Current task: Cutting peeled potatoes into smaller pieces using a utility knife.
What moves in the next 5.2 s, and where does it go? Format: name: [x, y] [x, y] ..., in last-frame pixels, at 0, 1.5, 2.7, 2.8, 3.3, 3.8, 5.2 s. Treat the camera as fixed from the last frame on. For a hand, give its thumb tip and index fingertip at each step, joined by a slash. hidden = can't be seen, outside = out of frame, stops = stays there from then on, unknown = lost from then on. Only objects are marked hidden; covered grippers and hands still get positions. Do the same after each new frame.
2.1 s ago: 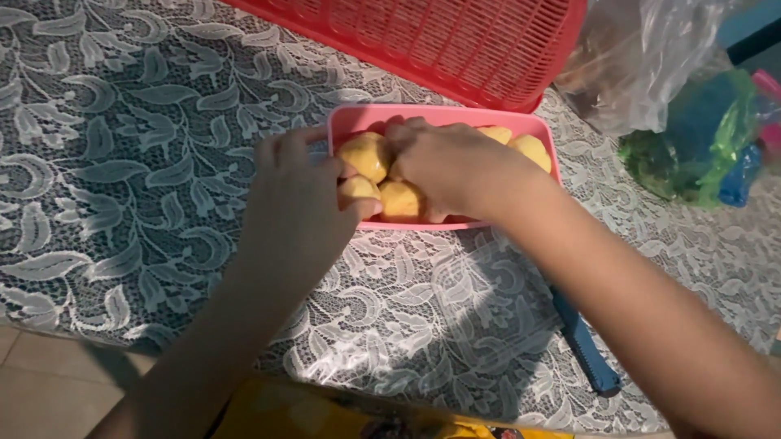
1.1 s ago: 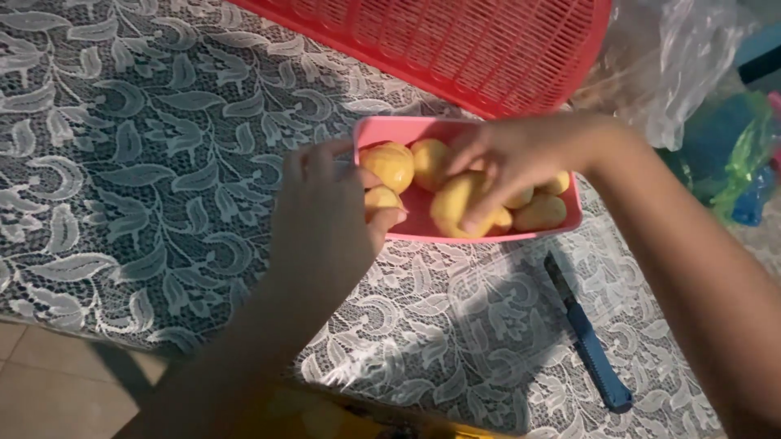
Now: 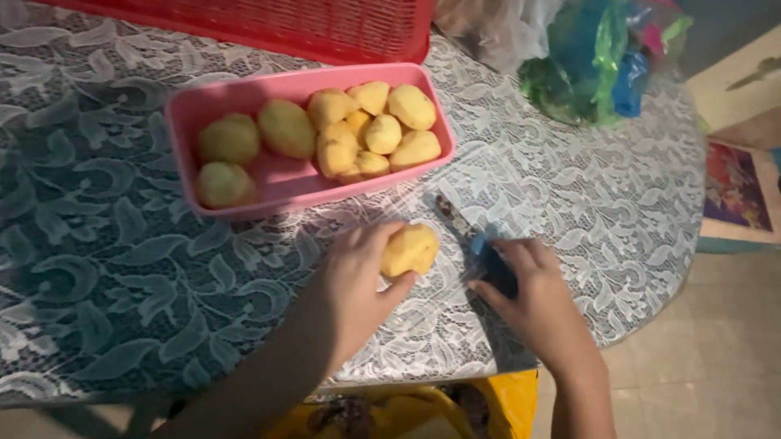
blue utility knife: [486, 254] [483, 291] [471, 298] [467, 294] [444, 289] [439, 292] [516, 305]
peeled potato: [409, 250] [434, 250] [433, 257] [432, 254] [434, 252] [427, 249] [412, 246]
left hand: [414, 276]/[398, 226] [446, 279]/[433, 241] [440, 276]/[427, 249] [441, 276]/[427, 249] [437, 271]/[421, 248] [430, 257]/[407, 237] [418, 296]/[453, 273]
right hand: [472, 286]/[495, 244] [475, 324]/[474, 300] [468, 320]/[482, 336] [462, 315]/[481, 333] [441, 311]/[452, 320] [437, 307]/[449, 314] [507, 316]/[509, 341]

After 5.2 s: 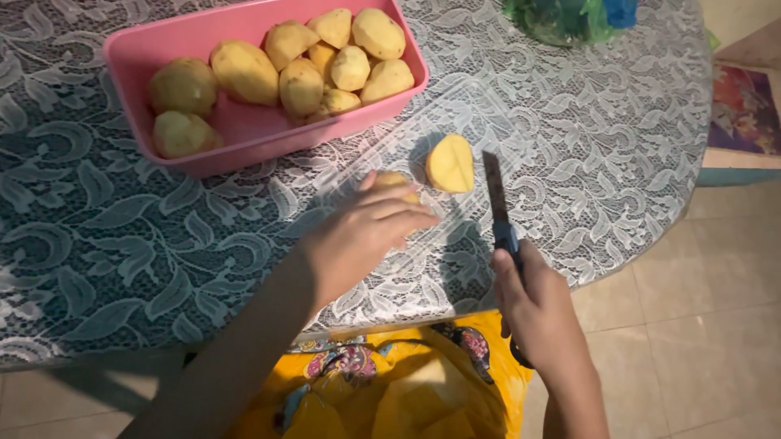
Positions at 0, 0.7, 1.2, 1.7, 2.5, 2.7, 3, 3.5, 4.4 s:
blue utility knife: [505, 241] [460, 232] [440, 235] [432, 224] [429, 218] [440, 222] [436, 225] [426, 236] [493, 277]
left hand: [404, 240]/[438, 212] [413, 227]/[373, 169] [411, 232]/[381, 170] [400, 234]/[382, 166] [407, 222]/[381, 176] [406, 222]/[381, 175] [405, 220]/[380, 179] [406, 215]/[379, 176] [413, 224]/[380, 162]
right hand: [497, 254]/[499, 280] [455, 254]/[463, 253] [436, 257]/[443, 264] [430, 251]/[449, 257] [431, 247]/[452, 254] [439, 242]/[471, 263] [434, 245]/[464, 266] [421, 258]/[441, 267] [494, 311]/[498, 310]

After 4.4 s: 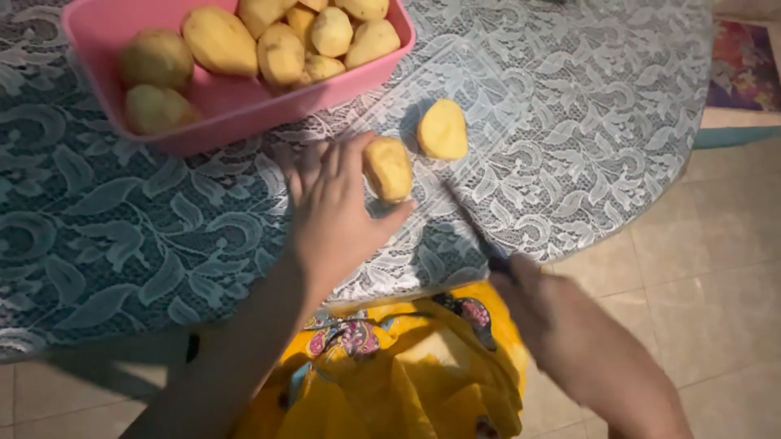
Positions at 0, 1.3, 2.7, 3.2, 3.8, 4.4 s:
blue utility knife: [492, 252] [454, 135] [470, 140] [418, 183] [402, 180] [400, 187]
peeled potato: [388, 168] [363, 182] [449, 111] stops
peeled potato half: [443, 129] [443, 129] [383, 171] [383, 165] stops
left hand: [407, 202]/[369, 137] [385, 215]/[359, 146] [391, 205]/[366, 134] [391, 195]/[366, 138] stops
right hand: [494, 287]/[498, 285] [429, 169]/[447, 176] [459, 162]/[462, 178] [424, 217]/[438, 227] [414, 217]/[435, 226] [407, 210]/[430, 223]

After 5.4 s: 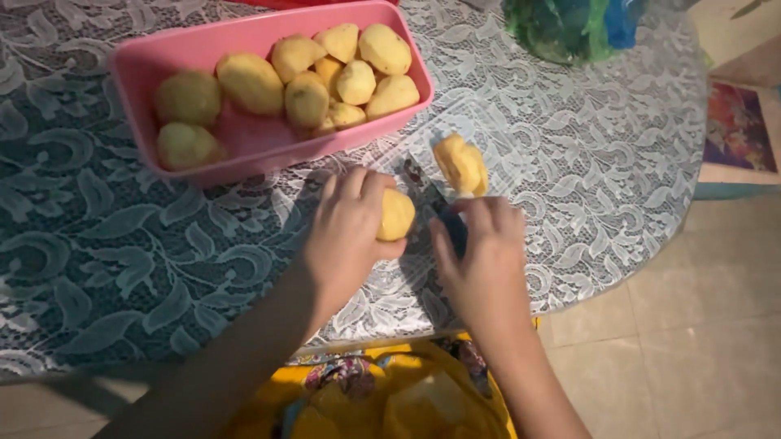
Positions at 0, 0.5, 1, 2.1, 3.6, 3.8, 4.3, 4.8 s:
peeled potato: [460, 165] [460, 165] [460, 165] [447, 158] [338, 103] [313, 113] [320, 123] [315, 124]
peeled potato half: [392, 213] [376, 217] [231, 116] [274, 133] [274, 121] [269, 118] [281, 116] [259, 111]
left hand: [403, 246]/[391, 186] [387, 253]/[384, 192] [277, 135]/[235, 70] [266, 142]/[258, 132] [258, 134]/[243, 112] [255, 130]/[257, 108] [280, 122]/[293, 101] [164, 42]/outside
right hand: [435, 230]/[455, 208] [385, 248]/[394, 194] [367, 232]/[381, 182] [448, 173]/[473, 137] [365, 112]/[337, 84] [343, 127]/[304, 107] [364, 120]/[338, 122] [336, 37]/[326, 19]

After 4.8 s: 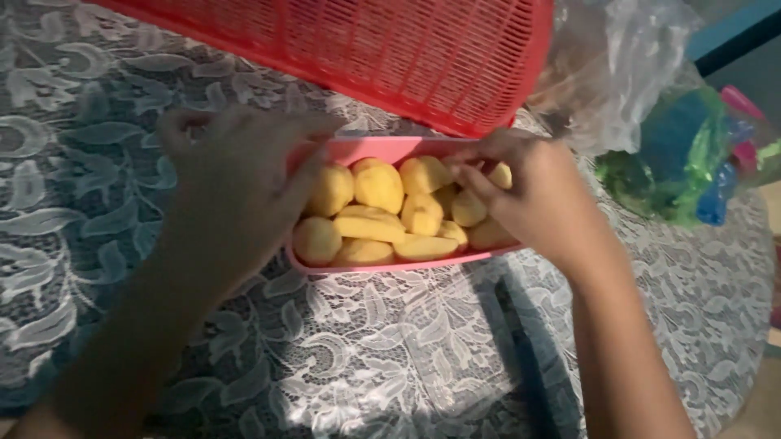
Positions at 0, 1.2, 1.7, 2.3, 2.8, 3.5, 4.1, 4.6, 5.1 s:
blue utility knife: [525, 354] [525, 354] [525, 354] [545, 353] [516, 369] [505, 356] [505, 372] [487, 371] [481, 361]
oval peeled potato: [377, 185] [511, 246] [461, 332] [480, 316] [479, 316] [479, 315] [482, 320] [480, 317] [475, 313]
left hand: [328, 169]/[338, 134] [377, 261]/[358, 205] [482, 371]/[463, 300] [486, 345]/[474, 286] [486, 328]/[470, 284] [483, 329]/[471, 290] [483, 328]/[468, 291] [479, 326]/[467, 291] [474, 320]/[463, 288]
right hand: [462, 175]/[454, 156] [532, 232]/[532, 227] [522, 346]/[553, 321] [539, 383]/[530, 367] [516, 395]/[514, 404] [503, 386]/[513, 401] [504, 401]/[515, 420] [477, 388]/[489, 421] [479, 387]/[484, 401]

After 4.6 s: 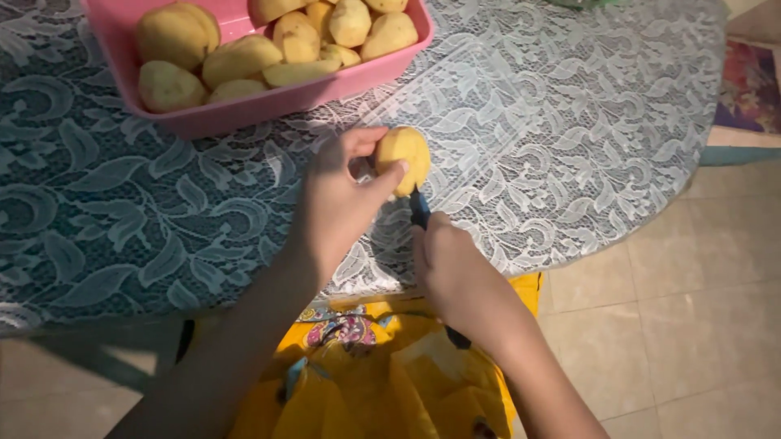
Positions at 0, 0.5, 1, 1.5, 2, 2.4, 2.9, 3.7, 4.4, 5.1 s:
blue utility knife: [420, 212] [414, 207] [423, 207] [442, 200] [438, 187] [447, 190] [454, 198] [453, 198] [440, 195] [459, 154]
oval peeled potato: [403, 160] [398, 157] [416, 153] [419, 152] [408, 142] [413, 153] [421, 163] [418, 151] [410, 148] [402, 152]
left hand: [402, 167]/[384, 134] [396, 163]/[380, 132] [409, 166]/[397, 127] [426, 172]/[401, 123] [413, 182]/[405, 107] [411, 200]/[408, 122] [408, 199]/[411, 133] [424, 182]/[397, 126] [427, 167]/[406, 159] [422, 171]/[386, 124]
right hand: [407, 227]/[427, 259] [412, 228]/[423, 244] [419, 232]/[432, 244] [435, 222]/[458, 246] [428, 198]/[453, 239] [437, 204]/[440, 218] [458, 218]/[466, 233] [456, 223]/[460, 200] [444, 217]/[449, 188] [454, 167]/[456, 147]

